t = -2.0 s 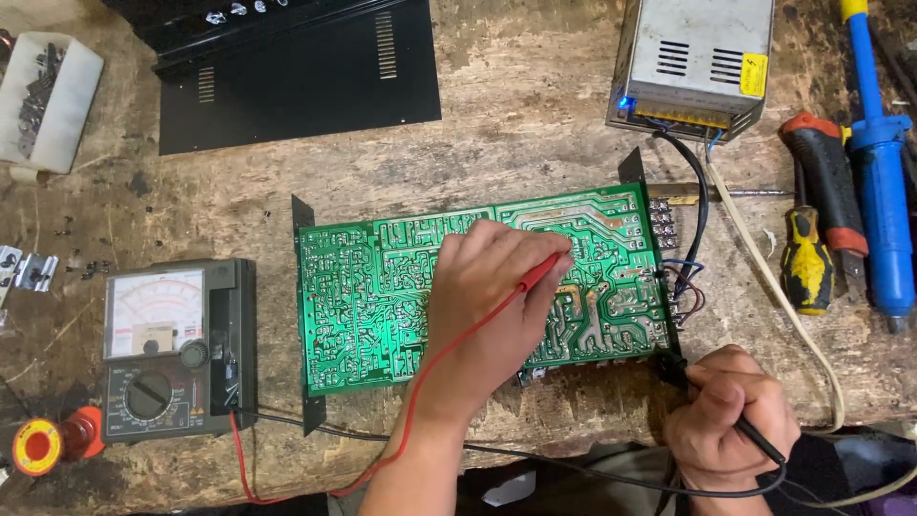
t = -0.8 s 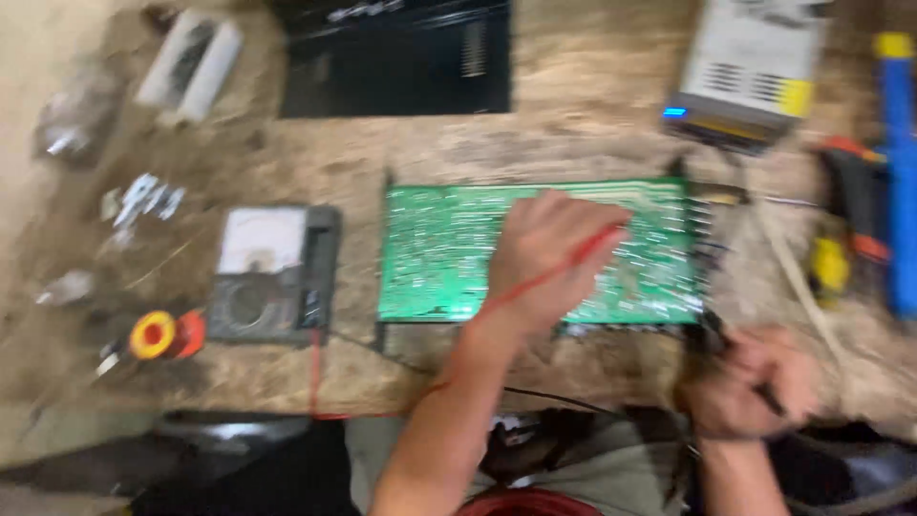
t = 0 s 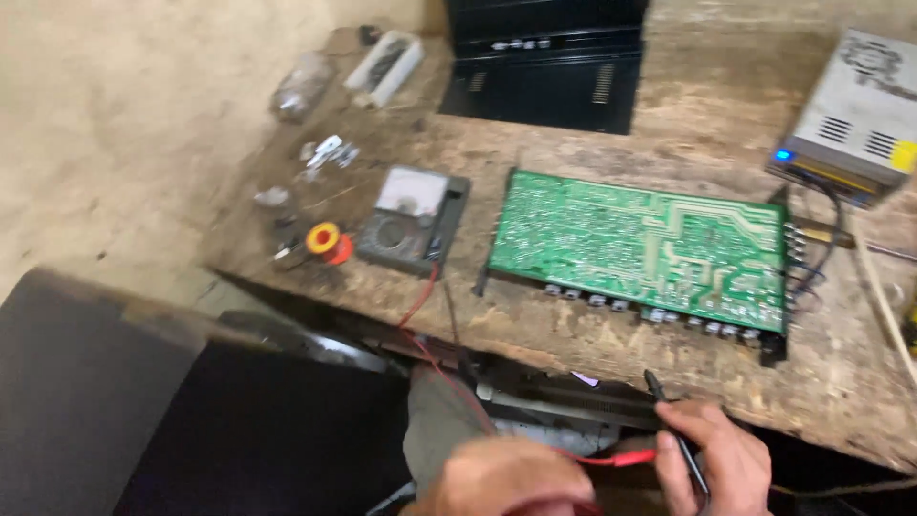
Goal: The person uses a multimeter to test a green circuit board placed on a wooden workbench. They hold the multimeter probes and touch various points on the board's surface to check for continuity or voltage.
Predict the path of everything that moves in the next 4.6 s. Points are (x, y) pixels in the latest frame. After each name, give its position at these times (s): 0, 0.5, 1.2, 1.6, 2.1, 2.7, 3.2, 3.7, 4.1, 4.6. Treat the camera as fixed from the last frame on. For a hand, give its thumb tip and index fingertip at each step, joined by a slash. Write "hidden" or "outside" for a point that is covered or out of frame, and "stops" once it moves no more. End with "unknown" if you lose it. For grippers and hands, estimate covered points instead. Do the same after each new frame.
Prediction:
red multimeter probe: (630, 459) (611, 354) outside (887, 206) (855, 202) (801, 216) (791, 218) stops
black multimeter probe: (681, 441) outside (525, 457) (749, 353) (755, 339) (746, 349) stops
left hand: (571, 488)/(595, 492) (437, 506)/(449, 505) (553, 462)/(557, 401) (790, 347)/(790, 330) (792, 322)/(787, 311) (780, 314)/(774, 308) stops
right hand: (661, 437)/(659, 412) (601, 380)/(597, 351) outside/(866, 162) (867, 177)/(842, 180) (831, 174)/(809, 176) (767, 205)/(763, 213) (755, 209)/(751, 215) stops

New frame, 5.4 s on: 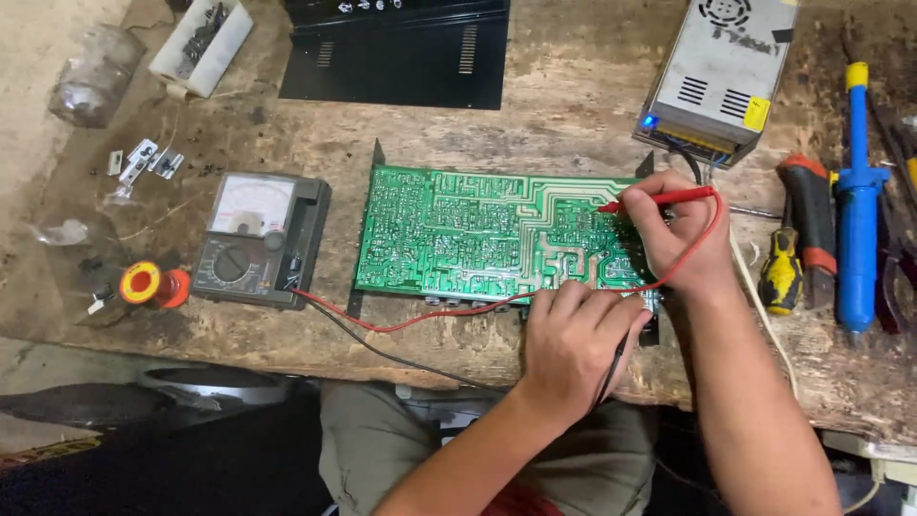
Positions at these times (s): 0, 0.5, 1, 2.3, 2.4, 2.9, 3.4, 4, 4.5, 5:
left hand: (643, 311)/(642, 305) (642, 307)/(639, 304) (643, 308)/(638, 305) (643, 308)/(639, 306) (643, 308)/(639, 306) (642, 309)/(638, 307) (641, 312)/(628, 314) (633, 317)/(628, 316) (658, 321)/(653, 299) (618, 319)/(615, 332)
right hand: (628, 190)/(623, 200) (626, 193)/(619, 201) (624, 194)/(620, 201) (623, 195)/(618, 204) (622, 195)/(617, 204) (622, 197)/(617, 207) (627, 197)/(623, 207) (657, 193)/(653, 204) unknown

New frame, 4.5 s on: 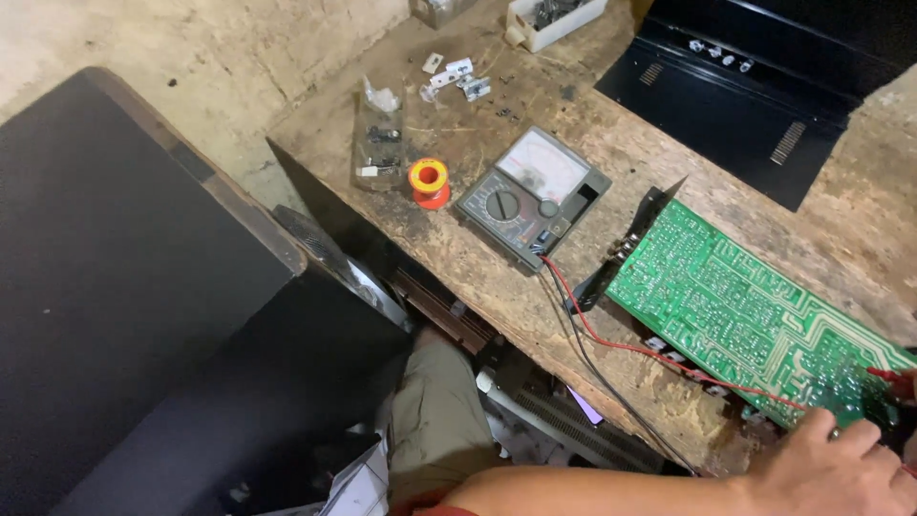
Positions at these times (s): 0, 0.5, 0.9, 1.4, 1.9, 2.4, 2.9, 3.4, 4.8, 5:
left hand: (899, 508)/(889, 482) (897, 488)/(879, 497) (914, 496)/(909, 495) outside/(915, 507) (904, 501)/(893, 508) (888, 494)/(882, 496) outside/(916, 504) outside/(910, 504) (908, 503)/(895, 503) (908, 492)/(897, 502)

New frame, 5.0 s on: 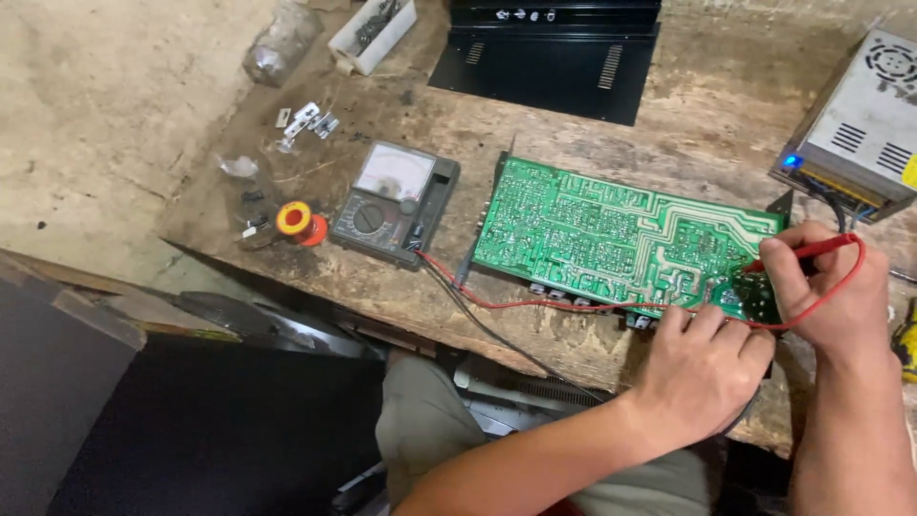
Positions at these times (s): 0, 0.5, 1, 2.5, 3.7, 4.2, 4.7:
red multimeter probe: (805, 252) (827, 259) (811, 256) (809, 262) hidden hidden (803, 269)
left hand: (752, 340)/(748, 352) (769, 351)/(769, 345) (772, 349)/(766, 341) (752, 352)/(760, 341) (783, 350)/(780, 350) (774, 343)/(773, 354) (761, 344)/(758, 358)

